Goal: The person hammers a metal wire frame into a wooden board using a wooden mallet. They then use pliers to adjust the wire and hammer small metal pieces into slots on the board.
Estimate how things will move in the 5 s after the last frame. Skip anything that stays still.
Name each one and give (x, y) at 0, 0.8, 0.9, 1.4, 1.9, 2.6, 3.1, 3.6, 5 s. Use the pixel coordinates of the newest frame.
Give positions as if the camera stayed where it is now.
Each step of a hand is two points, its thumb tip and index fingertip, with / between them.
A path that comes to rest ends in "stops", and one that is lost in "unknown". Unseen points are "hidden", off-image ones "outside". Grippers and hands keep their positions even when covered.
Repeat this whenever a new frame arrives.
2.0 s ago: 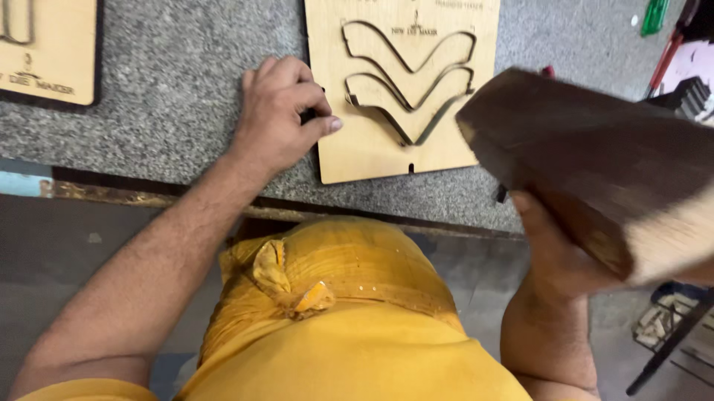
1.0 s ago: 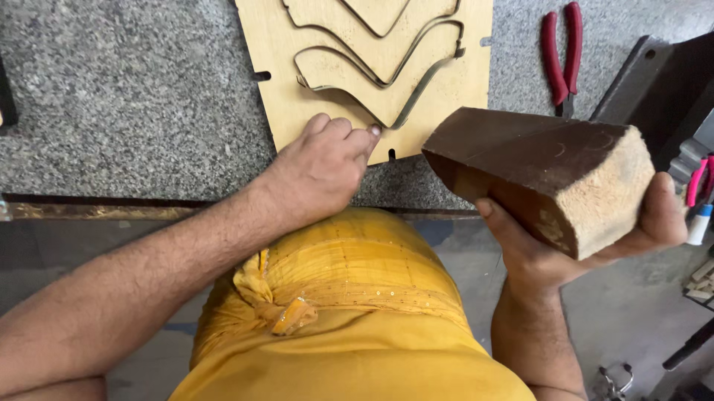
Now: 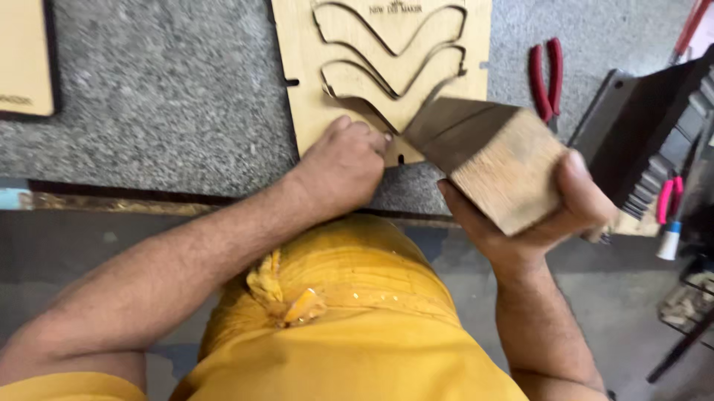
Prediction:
dark wooden mallet block: (488, 162) (517, 170) (465, 147) (457, 140) (443, 113) (431, 87) (432, 82) (450, 99) (522, 139)
wooden die board with V-shaped metal frames: (385, 69) (393, 68) (393, 63) (390, 73) (395, 54) (377, 45) (376, 39) (383, 60) (379, 64)
left hand: (366, 175)/(367, 168) (375, 153)/(388, 132) (369, 162)/(371, 152) (370, 157)/(382, 136) (366, 156)/(383, 141) (372, 166)/(401, 120) (367, 169)/(393, 129) (363, 163)/(380, 136) (339, 178)/(336, 148)
right hand: (478, 186)/(551, 145) (444, 179)/(548, 184) (438, 171)/(524, 172) (425, 161)/(527, 134) (406, 153)/(481, 100) (410, 137)/(521, 100) (412, 133)/(510, 95) (419, 148)/(530, 120) (439, 167)/(518, 146)

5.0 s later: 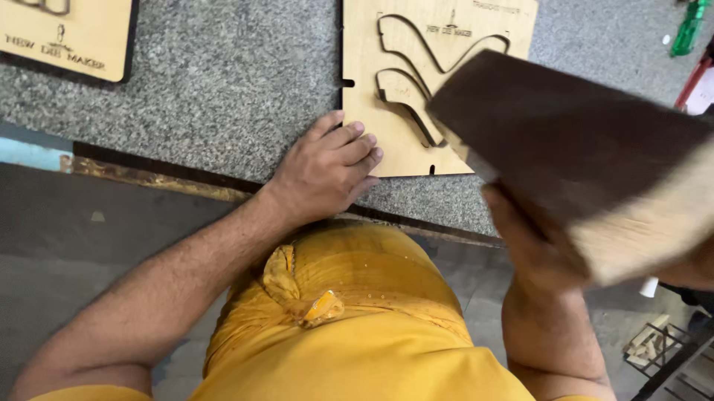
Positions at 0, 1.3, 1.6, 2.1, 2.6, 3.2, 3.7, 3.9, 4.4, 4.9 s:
dark wooden mallet block: (580, 162) (475, 100) (588, 128) (623, 149) (562, 120) (591, 139) (600, 109) (696, 120) (685, 133) (702, 110)
wooden die board with V-shaped metal frames: (430, 78) (423, 53) (432, 73) (415, 67) (422, 55) (418, 64) (419, 68) (422, 60) (428, 60) (425, 53)
left hand: (374, 182)/(375, 153) (373, 182)/(377, 154) (373, 183)/(378, 154) (328, 126)/(347, 115) (320, 117)/(353, 106) (368, 140)/(383, 110) (365, 139)/(389, 114) (363, 135)/(388, 114) (366, 135)/(393, 114) (366, 130)/(388, 107)
right hand: (483, 181)/(588, 166) (450, 138)/(538, 108) (467, 158)/(593, 141) (514, 179)/(677, 169) (512, 147)/(680, 136) (513, 162)/(669, 151) (539, 132)/(701, 143) (558, 150)/(712, 147) (537, 148)/(681, 131) (556, 127)/outside

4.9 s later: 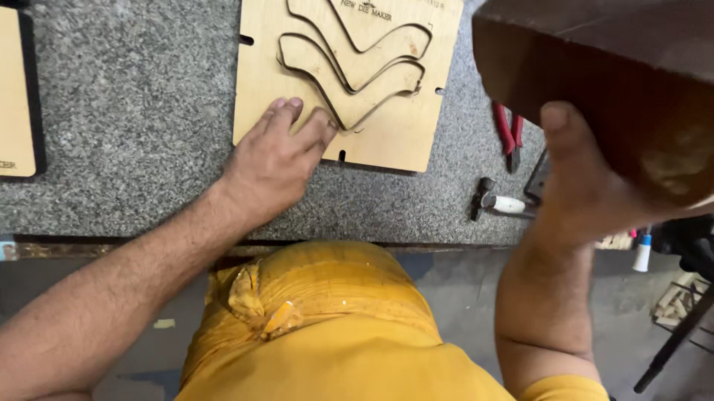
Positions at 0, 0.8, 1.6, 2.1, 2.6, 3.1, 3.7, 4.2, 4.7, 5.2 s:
dark wooden mallet block: (608, 84) (435, 96) (476, 134) (459, 146) (440, 91) (466, 84) (340, 91) (523, 84) (449, 125) (428, 129)
wooden die board with V-shaped metal frames: (346, 67) (342, 69) (351, 70) (352, 71) (342, 74) (344, 67) (343, 44) (355, 71) stops
left hand: (304, 151)/(322, 125) (304, 152)/(321, 124) (320, 150)/(327, 126) (300, 166)/(300, 131) (289, 163)/(300, 133) (290, 165)/(299, 133) (289, 164)/(303, 135) (301, 169)/(304, 133) (306, 168)/(305, 135) (307, 167)/(306, 133)
right hand: (482, 120)/(613, 80) (400, 134)/(515, 90) (436, 157)/(565, 139) (389, 169)/(503, 145) (354, 141)/(442, 94) (358, 129)/(441, 71) (342, 130)/(434, 58) (432, 136)/(568, 93) (406, 171)/(514, 146) (408, 167)/(515, 127)

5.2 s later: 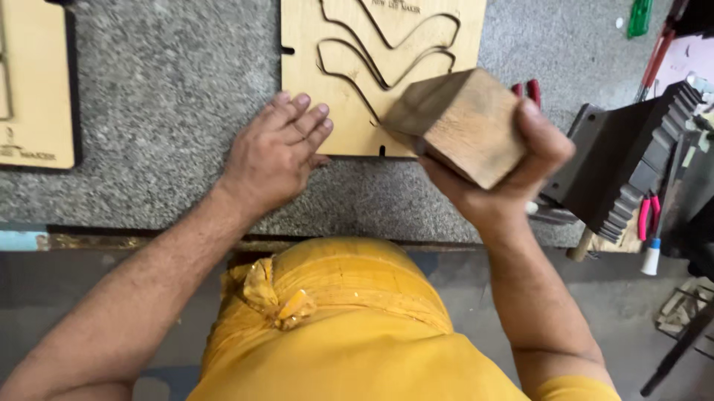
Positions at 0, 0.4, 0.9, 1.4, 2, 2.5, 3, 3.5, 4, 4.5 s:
dark wooden mallet block: (457, 123) (429, 150) (468, 78) (433, 67) (365, 40) (593, 175) (648, 131) (629, 139) (622, 126) (531, 105)
wooden die board with V-shaped metal frames: (382, 61) (384, 65) (358, 77) (339, 64) (335, 22) (385, 88) (388, 87) (383, 93) (387, 93) (385, 86)
left hand: (329, 160)/(330, 126) (324, 153)/(330, 126) (319, 154)/(327, 129) (309, 151)/(322, 126) (316, 155)/(324, 127) (319, 175)/(315, 132) (328, 168)/(322, 131) stops
right hand: (434, 161)/(550, 121) (410, 169)/(501, 135) (418, 127)/(470, 77) (370, 120)/(456, 67) (354, 105)/(439, 36) (466, 178)/(587, 167) (501, 169)/(633, 160) (498, 164)/(634, 145) (505, 159)/(655, 135) (482, 145)/(623, 111)

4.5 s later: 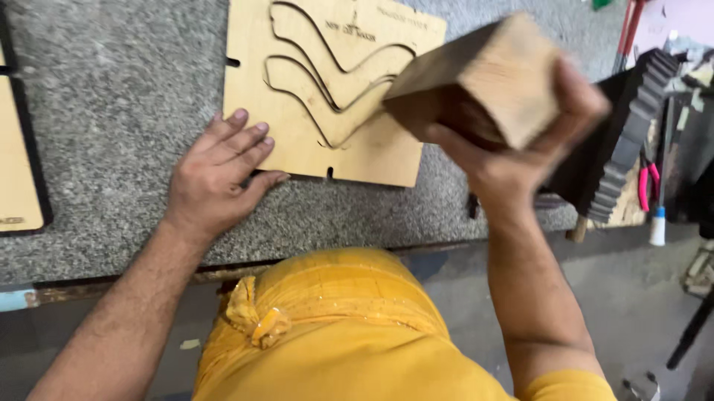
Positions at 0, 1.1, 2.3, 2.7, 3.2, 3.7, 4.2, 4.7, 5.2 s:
dark wooden mallet block: (474, 84) (394, 142) (494, 151) (478, 151) (467, 134) stops
wooden die board with V-shaped metal frames: (332, 84) (334, 82) (328, 117) (303, 135) (308, 127) (322, 140) (336, 132) (342, 126) (335, 129)
red-handled cutting pliers: (501, 109) (501, 109) (501, 109) (501, 109) (507, 101) (562, 141) (425, 177) (377, 161) (400, 174)
left hand: (283, 175)/(270, 143) (286, 171)/(275, 141) (207, 103)/(239, 86) (238, 94)/(234, 43) (225, 105)/(209, 83) (291, 160)/(288, 148) (310, 135)/(300, 134) (308, 137)/(301, 143) (304, 153)/(304, 157)
right hand: (437, 133)/(569, 76) (399, 181)/(459, 109) (472, 145)/(553, 85) (457, 128)/(524, 81) (487, 112)/(508, 84) (561, 115)/(558, 111) (446, 193)/(460, 182) (400, 203)/(425, 172) (429, 212)/(454, 166)

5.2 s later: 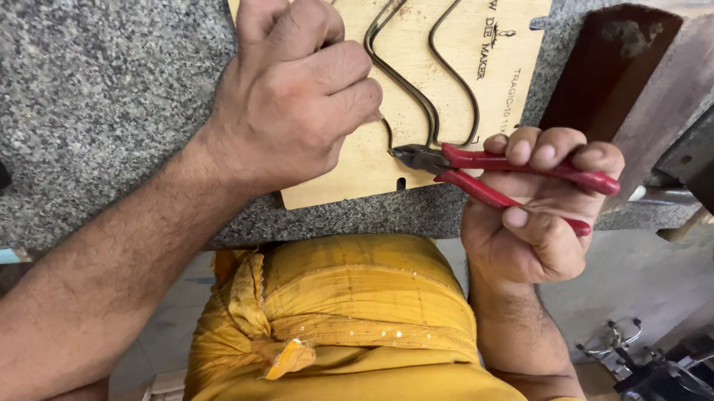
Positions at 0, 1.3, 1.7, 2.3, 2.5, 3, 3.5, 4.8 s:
wooden die board with V-shaped metal frames: (402, 72) (366, 18) outside (397, 32) (395, 25) stops
red-handled cutting pliers: (502, 175) outside outside hidden hidden hidden hidden hidden
teal-handled cutting pliers: hidden hidden hidden (558, 124) (550, 122) (534, 146) (524, 143) (458, 140)
left hand: (345, 104)/(344, 109) (359, 119)/(354, 117) (367, 103)/(363, 105) (376, 80)/(380, 69) (365, 79)/(385, 71) (375, 82)/(393, 76) (373, 83)/(391, 77) (315, 46)/outside
right hand: (516, 216)/(584, 162) outside unknown

